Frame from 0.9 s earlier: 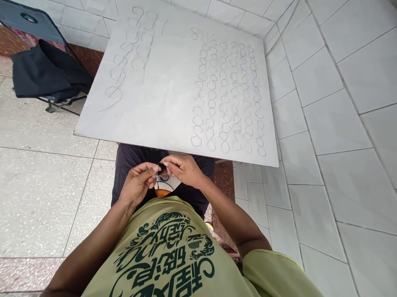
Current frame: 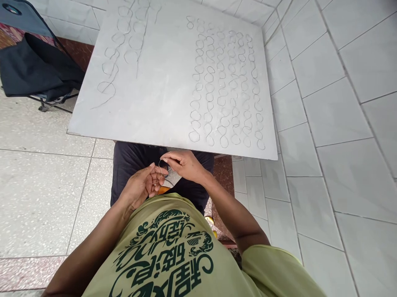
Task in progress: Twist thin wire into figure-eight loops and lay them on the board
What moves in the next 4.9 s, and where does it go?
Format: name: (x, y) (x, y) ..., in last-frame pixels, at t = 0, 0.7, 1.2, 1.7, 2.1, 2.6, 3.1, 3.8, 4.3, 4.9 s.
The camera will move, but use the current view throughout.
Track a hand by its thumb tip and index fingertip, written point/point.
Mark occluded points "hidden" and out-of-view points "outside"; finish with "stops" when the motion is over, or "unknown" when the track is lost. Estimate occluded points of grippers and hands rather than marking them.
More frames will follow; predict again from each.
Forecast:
thin wire piece: (163, 167) (158, 164) (154, 164) (155, 164) (155, 164) (152, 165) (156, 165) (158, 163) (160, 162) (166, 163)
left hand: (157, 163)/(166, 173) (155, 162)/(158, 171) (147, 161)/(152, 166) (151, 162)/(156, 167) (155, 164)/(158, 170) (151, 163)/(153, 168) (150, 161)/(156, 171) (151, 162)/(159, 169) (153, 165)/(164, 174) (170, 168)/(166, 176)
right hand: (165, 159)/(160, 163) (161, 157)/(156, 158) (157, 157)/(153, 157) (158, 157)/(154, 158) (159, 159)/(154, 159) (156, 161)/(151, 162) (160, 157)/(155, 157) (161, 156)/(157, 158) (164, 153)/(158, 154) (170, 158)/(161, 155)

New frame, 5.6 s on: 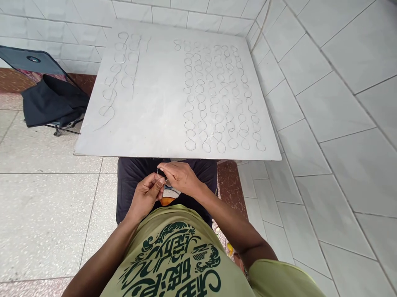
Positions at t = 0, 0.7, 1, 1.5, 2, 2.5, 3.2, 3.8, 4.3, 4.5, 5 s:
thin wire piece: (160, 175) (159, 172) (159, 173) (159, 174) (154, 171) (153, 175) (151, 179) (148, 181) (148, 183) (148, 181) (148, 178)
left hand: (165, 179)/(163, 187) (150, 173)/(158, 176) (154, 174)/(159, 172) (157, 175)/(158, 173) (151, 169)/(153, 168) (146, 165)/(149, 169) (145, 172)/(144, 179) (148, 172)/(138, 186) (149, 175)/(140, 187) (143, 170)/(144, 178) (143, 168)/(146, 174)
right hand: (163, 170)/(155, 170) (167, 166)/(166, 169) (163, 170)/(167, 178) (162, 170)/(165, 177) (156, 178)/(158, 185) (159, 176)/(162, 184) (158, 175)/(164, 180) (155, 181)/(156, 183) stops

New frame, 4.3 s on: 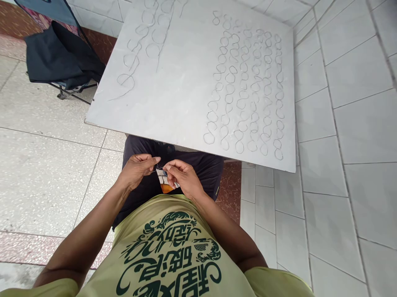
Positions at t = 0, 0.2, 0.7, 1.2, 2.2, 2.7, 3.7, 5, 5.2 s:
thin wire piece: (159, 167) (160, 165) (160, 162) (167, 152) (206, 65) (217, 18) (214, 10) (215, 26) (215, 26)
thin wire piece: (154, 54) (154, 54) (154, 54) (154, 54) (154, 54) (154, 54) (154, 54) (163, 101) (165, 121)
left hand: (161, 159)/(150, 169) (157, 152)/(155, 161) (157, 150)/(159, 158) (150, 137)/(155, 141) (188, 72)/(187, 77) (202, 38)/(201, 35) (203, 18)/(200, 22) (167, 119)/(169, 107) (165, 138)/(175, 128)
right hand: (166, 166)/(165, 169) (167, 165)/(167, 169) (169, 165)/(167, 169) (177, 156)/(178, 161) (204, 159)/(199, 168) (220, 170)/(214, 180) (219, 169)/(214, 177) (217, 173)/(214, 182) (212, 171)/(207, 179)

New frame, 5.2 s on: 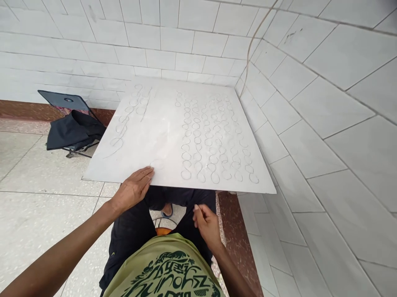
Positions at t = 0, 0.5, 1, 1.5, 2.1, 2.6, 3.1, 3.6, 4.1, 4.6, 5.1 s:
thin wire piece: (151, 167) (155, 170) (152, 167) (155, 177) (156, 184) (155, 191) (155, 196) (151, 207) (150, 212) (151, 217) (148, 230)
left hand: (150, 183)/(157, 173) (142, 187)/(155, 180) (154, 184)/(156, 180) (152, 184)/(153, 176) (152, 185)/(151, 184) (150, 187)/(151, 187) (152, 190)/(152, 191) (151, 203)/(150, 206) (149, 213)/(146, 217) (146, 222)/(145, 225) (143, 237)/(139, 239)
right hand: (197, 207)/(195, 216) (163, 168)/(161, 168) (161, 170)/(161, 173) (161, 179)/(157, 176) (160, 187)/(157, 184) (160, 190)/(155, 186) (157, 185)/(154, 187) (158, 192)/(155, 200) (159, 200)/(156, 209) (161, 203)/(159, 214) (158, 211)/(160, 226)

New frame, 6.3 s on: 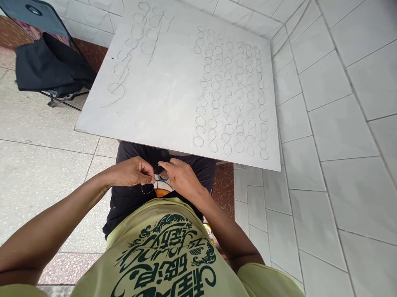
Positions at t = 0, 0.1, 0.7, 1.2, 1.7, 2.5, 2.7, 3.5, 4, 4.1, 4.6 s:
thin wire piece: (155, 179) (155, 179) (164, 165) (162, 167) (163, 164) (170, 165) (169, 165) (171, 169) stops
left hand: (156, 184)/(152, 186) (159, 183)/(153, 185) (164, 173)/(162, 174) (161, 159)/(161, 160) (157, 160)/(156, 159) (167, 172)/(164, 179) (168, 173)/(164, 179) (165, 174)/(163, 178) (165, 179)/(163, 186) (165, 177)/(163, 184) (167, 175)/(166, 182)
right hand: (168, 168)/(157, 163) (168, 167)/(157, 162) (164, 164)/(164, 171) (163, 167)/(162, 174) (170, 164)/(164, 167) (168, 171)/(163, 180) (168, 172)/(163, 180) (175, 162)/(169, 170) (174, 167)/(167, 177) (176, 167)/(168, 175) (177, 165)/(171, 173)

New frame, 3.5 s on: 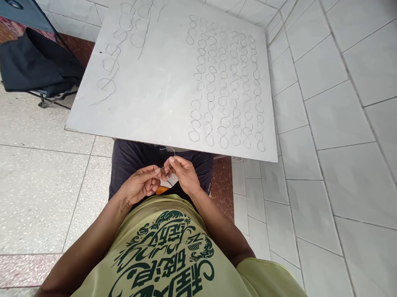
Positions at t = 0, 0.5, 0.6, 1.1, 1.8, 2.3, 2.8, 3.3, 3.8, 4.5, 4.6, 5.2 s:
thin wire piece: (167, 165) (166, 167) (167, 167) (167, 166) (163, 165) (162, 165) (159, 171) (159, 169) (159, 166) (159, 165) (159, 167) (158, 169)
left hand: (162, 171)/(160, 175) (161, 176)/(160, 183) (161, 174)/(159, 181) (163, 172)/(163, 179) (159, 157)/(162, 156) (154, 156)/(156, 153) (158, 169)/(158, 169) (160, 166)/(162, 167) (154, 167)/(156, 163) (152, 162)/(153, 153) (148, 165)/(153, 155) (155, 177)/(160, 173)
right hand: (171, 158)/(165, 167) (169, 163)/(164, 173) (172, 163)/(165, 171) (173, 161)/(168, 169) (165, 169)/(165, 175) (162, 173)/(160, 177) (161, 174)/(161, 177) (162, 172)/(164, 174) (161, 171)/(163, 174) (163, 169)/(165, 171) (164, 168)/(167, 170) (162, 170)/(163, 173)

